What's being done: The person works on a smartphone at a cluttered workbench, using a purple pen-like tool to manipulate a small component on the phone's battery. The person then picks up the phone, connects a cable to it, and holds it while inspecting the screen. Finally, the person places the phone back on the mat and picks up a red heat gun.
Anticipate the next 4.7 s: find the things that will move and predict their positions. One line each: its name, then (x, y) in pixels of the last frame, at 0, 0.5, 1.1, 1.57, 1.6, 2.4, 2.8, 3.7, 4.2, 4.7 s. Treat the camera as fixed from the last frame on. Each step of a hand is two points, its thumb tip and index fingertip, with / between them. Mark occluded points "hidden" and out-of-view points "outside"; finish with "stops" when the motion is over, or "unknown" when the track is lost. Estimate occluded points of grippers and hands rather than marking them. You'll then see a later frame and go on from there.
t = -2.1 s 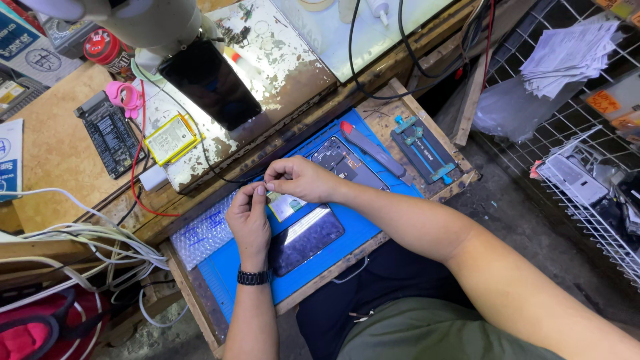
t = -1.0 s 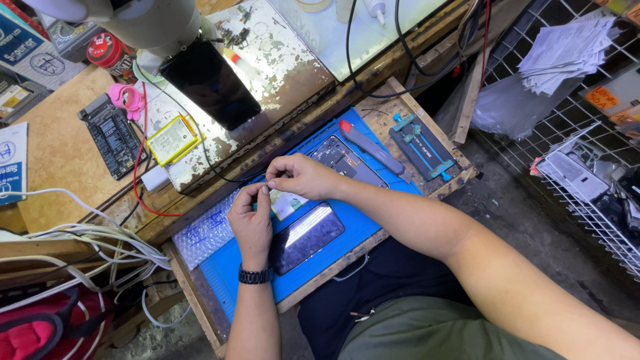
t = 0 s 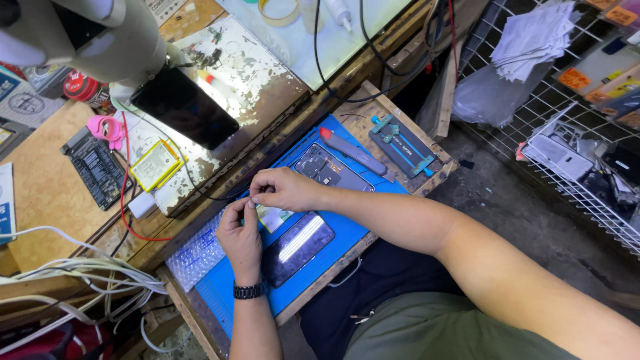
left hand: (251, 203)/(253, 200) (247, 203)/(252, 203) (247, 202)/(252, 201) (249, 203)/(253, 201) (249, 202)/(253, 201) (250, 205)/(253, 203) (250, 203)/(252, 198) (239, 217)/(244, 206) (254, 221)/(254, 215) (249, 220)/(252, 212)
right hand: (256, 202)/(257, 198) (256, 204)/(257, 202) (254, 204)/(255, 201) (257, 204)/(257, 203) (257, 204)/(257, 202) (257, 206)/(257, 204) (256, 204)/(257, 202) (265, 196)/(263, 193) (270, 217)/(271, 214) (274, 212)/(276, 211)

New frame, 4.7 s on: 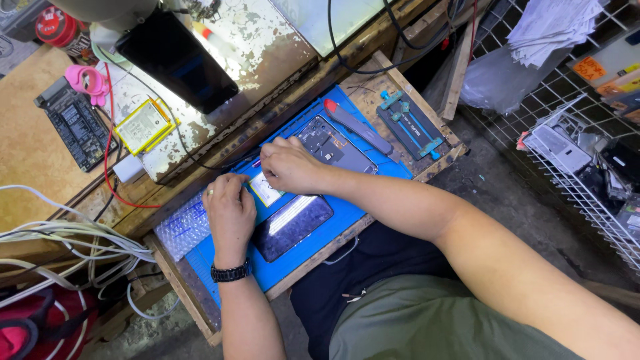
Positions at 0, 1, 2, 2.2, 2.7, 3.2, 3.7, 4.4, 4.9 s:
left hand: (244, 187)/(247, 179) (254, 181)/(250, 175) (249, 180)/(246, 177) (248, 180)/(246, 175) (253, 179)/(251, 168) (258, 177)/(251, 164) (254, 177)/(245, 158) (254, 179)/(244, 158) (257, 177)/(252, 159)
right hand: (271, 180)/(272, 179) (261, 174)/(265, 175) (276, 149)/(277, 151) (274, 156)/(278, 159) (271, 160)/(266, 160) (269, 170)/(259, 169) (270, 177)/(257, 176) (271, 178)/(254, 177) (270, 179)/(259, 178)

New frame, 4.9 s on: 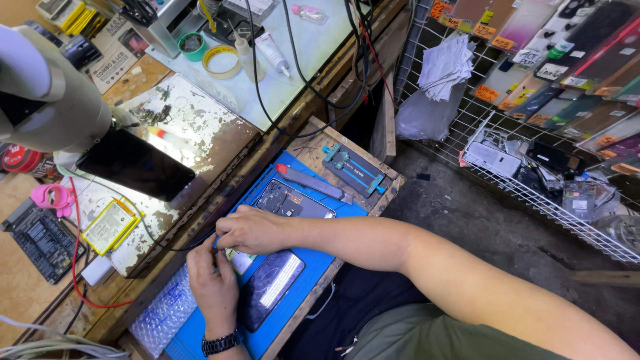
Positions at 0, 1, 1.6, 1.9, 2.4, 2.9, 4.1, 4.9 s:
black smartphone screen panel: (269, 290) (269, 290) (269, 290) (273, 290) (209, 241) (210, 246) (216, 242) (223, 239)
left hand: (221, 251)/(213, 236) (218, 256)/(213, 255) (277, 314)/(253, 290) (279, 314)/(258, 303) (234, 247)/(195, 248) (183, 264)/(184, 236) (186, 267)/(226, 231) (197, 256)/(231, 229)
right hand: (234, 250)/(224, 251) (235, 230)/(235, 228) (239, 252)/(240, 247) (233, 249)/(232, 245) (228, 217)/(203, 210) (227, 234)/(204, 222) (225, 235)/(205, 214) (227, 228)/(213, 206)

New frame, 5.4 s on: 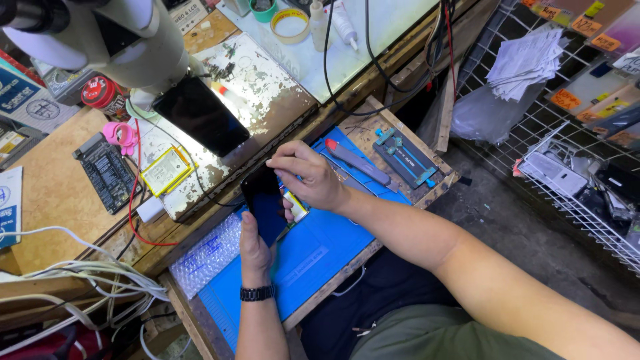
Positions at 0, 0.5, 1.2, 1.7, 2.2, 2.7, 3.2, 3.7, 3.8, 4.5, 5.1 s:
black smartphone screen panel: (264, 204) (266, 204) (268, 205) (273, 202) (254, 196) (228, 207) (228, 211) (261, 206) (265, 205) (269, 207) (264, 209)
left hand: (242, 214)/(278, 194) (245, 213)/(279, 193) (242, 216)/(282, 196) (241, 214)/(294, 194) (229, 212)/(272, 184) (205, 228)/(245, 190) (200, 233)/(251, 193) (236, 220)/(276, 191) (242, 219)/(279, 191) (251, 220)/(284, 195) (247, 222)/(276, 197)
right hand: (278, 172)/(269, 163) (279, 176)/(270, 166) (284, 165)/(275, 157) (292, 158)/(288, 152) (314, 134)/(308, 126) (288, 192)/(288, 192) (287, 186)/(280, 183) (283, 182)/(272, 171) (283, 182)/(270, 172) (283, 177)/(273, 169) (280, 185)/(265, 173)

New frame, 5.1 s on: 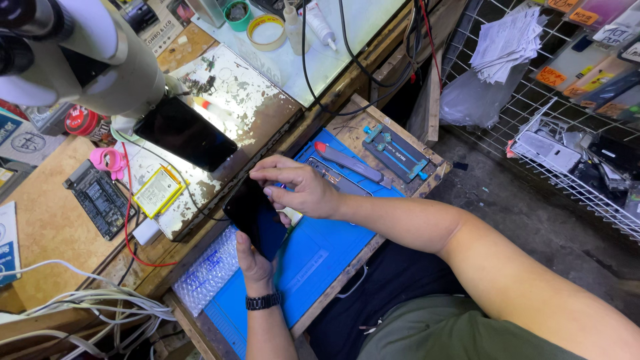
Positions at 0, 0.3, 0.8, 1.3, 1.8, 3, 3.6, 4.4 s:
black smartphone screen panel: (256, 218) (251, 218) (253, 217) (248, 219) (236, 219) (270, 214) (268, 212) (263, 212)
left hand: (239, 234)/(267, 204) (233, 234)/(260, 204) (235, 234)/(260, 204) (232, 237)/(250, 202) (208, 234)/(255, 201) (246, 219)/(284, 199) (243, 215)/(283, 197) (233, 218)/(279, 196)
right hand: (269, 193)/(252, 182) (267, 201)/(249, 185) (266, 202)/(248, 181) (267, 206)/(248, 187) (272, 181)/(258, 168) (270, 173)/(270, 170) (267, 172)/(261, 166) (265, 181)/(258, 167)

